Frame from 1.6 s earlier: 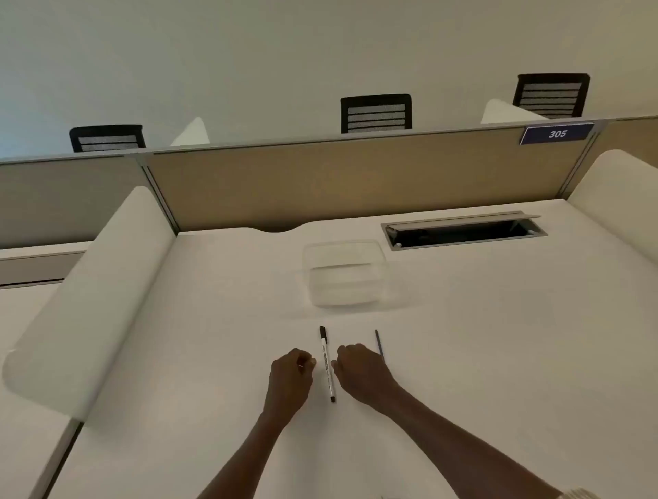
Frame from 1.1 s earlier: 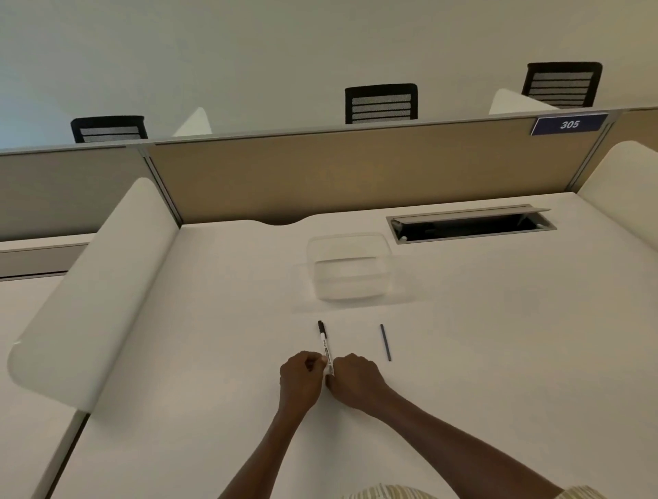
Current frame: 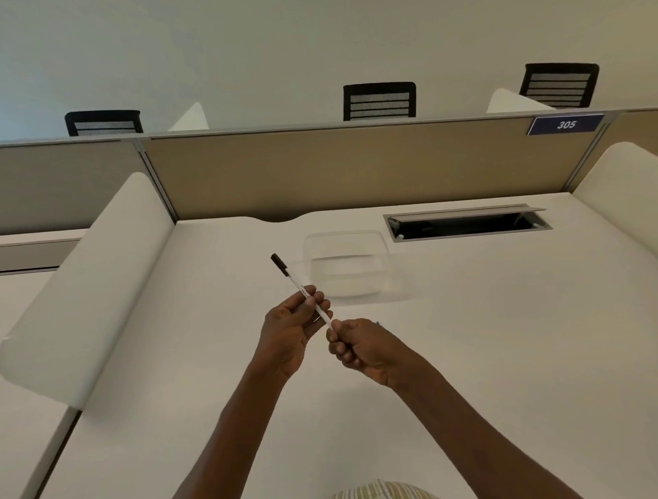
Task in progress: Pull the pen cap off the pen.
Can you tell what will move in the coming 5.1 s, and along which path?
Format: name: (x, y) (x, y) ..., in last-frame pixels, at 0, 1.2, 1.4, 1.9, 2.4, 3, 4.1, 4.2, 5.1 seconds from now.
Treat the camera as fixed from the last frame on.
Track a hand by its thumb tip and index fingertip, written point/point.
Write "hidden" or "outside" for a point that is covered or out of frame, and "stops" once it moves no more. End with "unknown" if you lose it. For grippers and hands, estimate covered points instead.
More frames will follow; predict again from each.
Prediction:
white pen with black cap: (306, 295) (290, 292) (286, 289) (287, 286) (293, 282) (291, 288) (291, 281) (290, 286) (286, 281)
left hand: (312, 301)/(317, 291) (301, 291)/(303, 287) (292, 290)/(297, 282) (299, 287)/(301, 283) (297, 285)/(302, 276) (301, 289)/(303, 284) (300, 284)/(303, 276) (304, 287)/(305, 283) (308, 283)/(316, 283)
right hand: (333, 321)/(333, 338) (329, 310)/(332, 320) (321, 302)/(310, 321) (331, 303)/(325, 318) (328, 305)/(314, 321) (329, 303)/(327, 318) (328, 297)/(322, 313) (333, 297)/(327, 315) (320, 296)/(320, 308)

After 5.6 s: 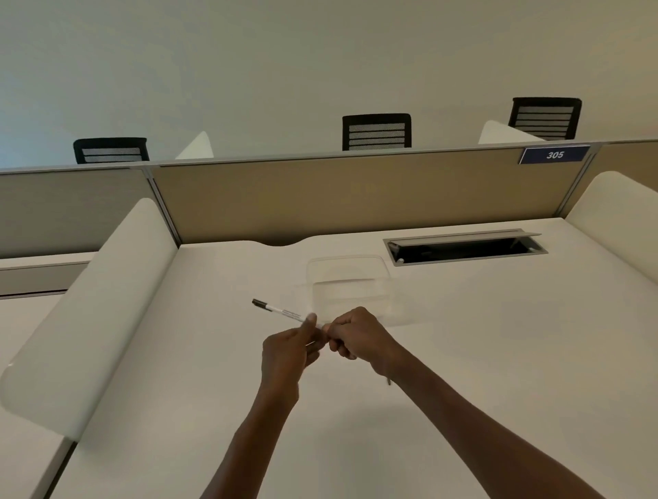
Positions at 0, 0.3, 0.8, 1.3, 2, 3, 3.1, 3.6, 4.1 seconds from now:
white pen with black cap: (297, 317) (298, 325) (299, 349) stops
left hand: (314, 317)/(321, 330) (318, 336)/(326, 314) (326, 336)/(332, 320) (328, 330)/(331, 318) (329, 330)/(333, 315) (332, 332)/(332, 320) (332, 334)/(332, 322) (333, 336)/(335, 324) (332, 337)/(335, 328)
right hand: (323, 326)/(327, 347) (327, 327)/(331, 345) (332, 302)/(344, 332) (337, 305)/(342, 322) (338, 309)/(342, 325) (343, 317)/(343, 323) (349, 322)/(339, 317) (347, 323)/(340, 321) (349, 319)/(347, 328)

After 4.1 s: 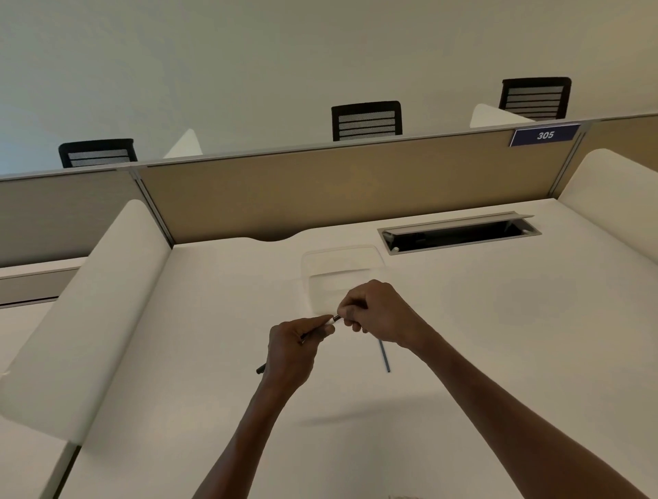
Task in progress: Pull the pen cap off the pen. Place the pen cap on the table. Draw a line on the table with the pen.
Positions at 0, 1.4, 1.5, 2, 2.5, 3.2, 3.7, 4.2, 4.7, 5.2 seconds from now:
white pen with black cap: (296, 345) (299, 330) (299, 332) (298, 333) (302, 333) (319, 320) (330, 315) (346, 314) (337, 318) (310, 340)
short black pen end cap: (338, 317) (358, 330) (359, 338) (365, 352) (365, 352) hidden hidden (363, 351) stops
left hand: (328, 328)/(331, 318) (316, 317)/(319, 310) (318, 322)/(320, 313) (318, 325)/(318, 314) (320, 323)/(320, 314) (326, 304)/(332, 295) (332, 307)/(336, 293) (311, 333)/(297, 310) (288, 372)/(265, 353) (289, 373)/(265, 352)
right hand: (344, 309)/(343, 318) (372, 334)/(366, 336) (373, 344)/(367, 345) (369, 355)/(371, 358) (364, 349)/(373, 357) (340, 330)/(343, 349) (324, 322)/(323, 326) (348, 314)/(348, 314) (340, 311)/(358, 290) (308, 340)/(304, 315)

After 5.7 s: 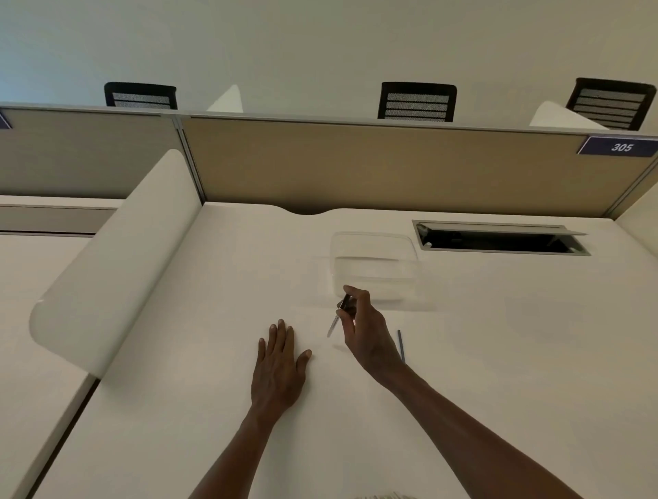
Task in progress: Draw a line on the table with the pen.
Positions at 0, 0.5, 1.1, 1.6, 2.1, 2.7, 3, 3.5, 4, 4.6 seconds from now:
white pen with black cap: (338, 315) (331, 325) (332, 323) (333, 323) (332, 325) (325, 327) (324, 327) (326, 325) stops
right hand: (340, 312)/(345, 289) (329, 321)/(329, 297) (332, 319)/(335, 294) (332, 319)/(333, 292) (331, 322)/(331, 295) (323, 325)/(320, 298) (323, 325)/(321, 299) (325, 326)/(322, 300) (326, 323)/(322, 299) (327, 321)/(326, 295)

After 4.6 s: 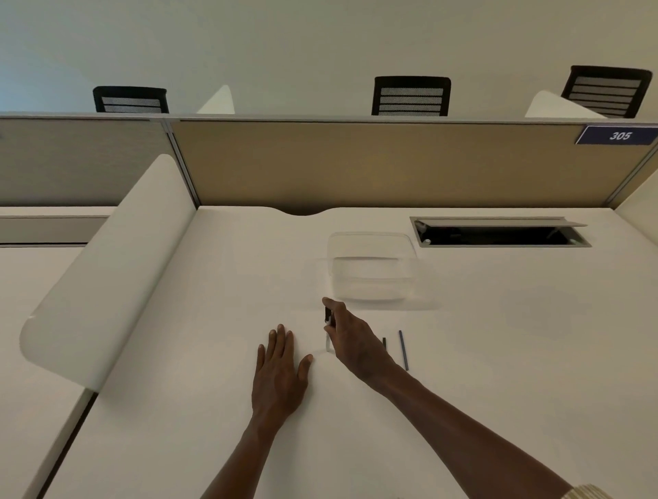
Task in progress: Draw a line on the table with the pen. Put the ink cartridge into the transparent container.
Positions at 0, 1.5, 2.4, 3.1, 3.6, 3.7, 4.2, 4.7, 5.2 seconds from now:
white pen with black cap: (328, 328) (330, 312) (327, 298) (330, 306) (312, 308) (309, 310) (288, 312) stops
dark ink cartridge: hidden (327, 341) (315, 333) (315, 333) (315, 333) (315, 333) (315, 333) (313, 325) (315, 302)
left hand: (305, 356)/(284, 331) (305, 355)/(284, 330) (306, 355)/(284, 330) (303, 332)/(293, 316) (312, 323)/(310, 305) (311, 322)/(311, 307) (295, 321)/(292, 312) stops
right hand: (327, 325)/(324, 299) (329, 309)/(329, 278) (327, 298)/(330, 264) (325, 299)/(328, 272) (309, 301)/(308, 272) (307, 303)/(304, 273) (319, 304)/(330, 315) (316, 324)/(320, 328) (318, 307)/(324, 313)

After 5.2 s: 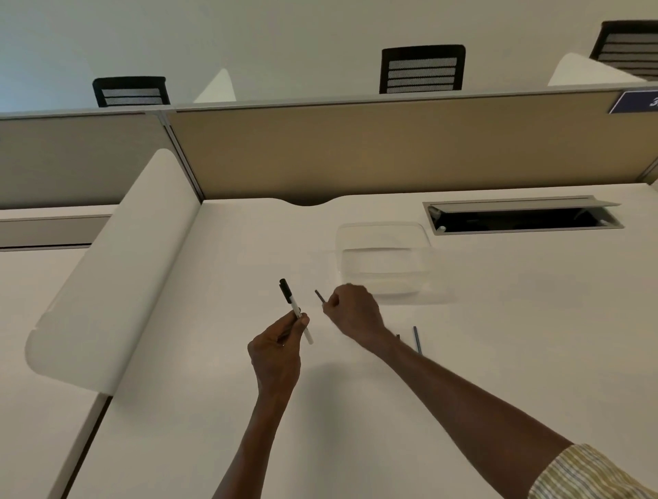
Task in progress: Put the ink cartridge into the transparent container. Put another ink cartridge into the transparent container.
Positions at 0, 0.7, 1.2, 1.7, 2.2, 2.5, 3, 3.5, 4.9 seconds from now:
white pen with black cap: (297, 311) (312, 304) (305, 306) (308, 317) (332, 359) (337, 362) (336, 349) (336, 335) (342, 335)
dark ink cartridge: (324, 301) (376, 255) (378, 270) stops
blue ink cartridge: (417, 343) (417, 343) (417, 343) (417, 343) (417, 343) (417, 343) (417, 343) (420, 348) (387, 278)
left hand: (304, 319)/(300, 310) (322, 309)/(320, 305) (316, 310)/(315, 308) (317, 321)/(321, 317) (341, 355)/(344, 350) (356, 358)/(362, 341) (347, 346)/(351, 334) (347, 330)/(350, 317) (360, 325)/(360, 312)
right hand: (327, 306)/(333, 312) (381, 256)/(383, 255) (379, 245)/(379, 249) (338, 340)/(338, 329) (367, 345)/(363, 349) (365, 343)/(360, 347) (407, 314)/(406, 328) (410, 334)/(426, 336) (391, 259)/(399, 250)

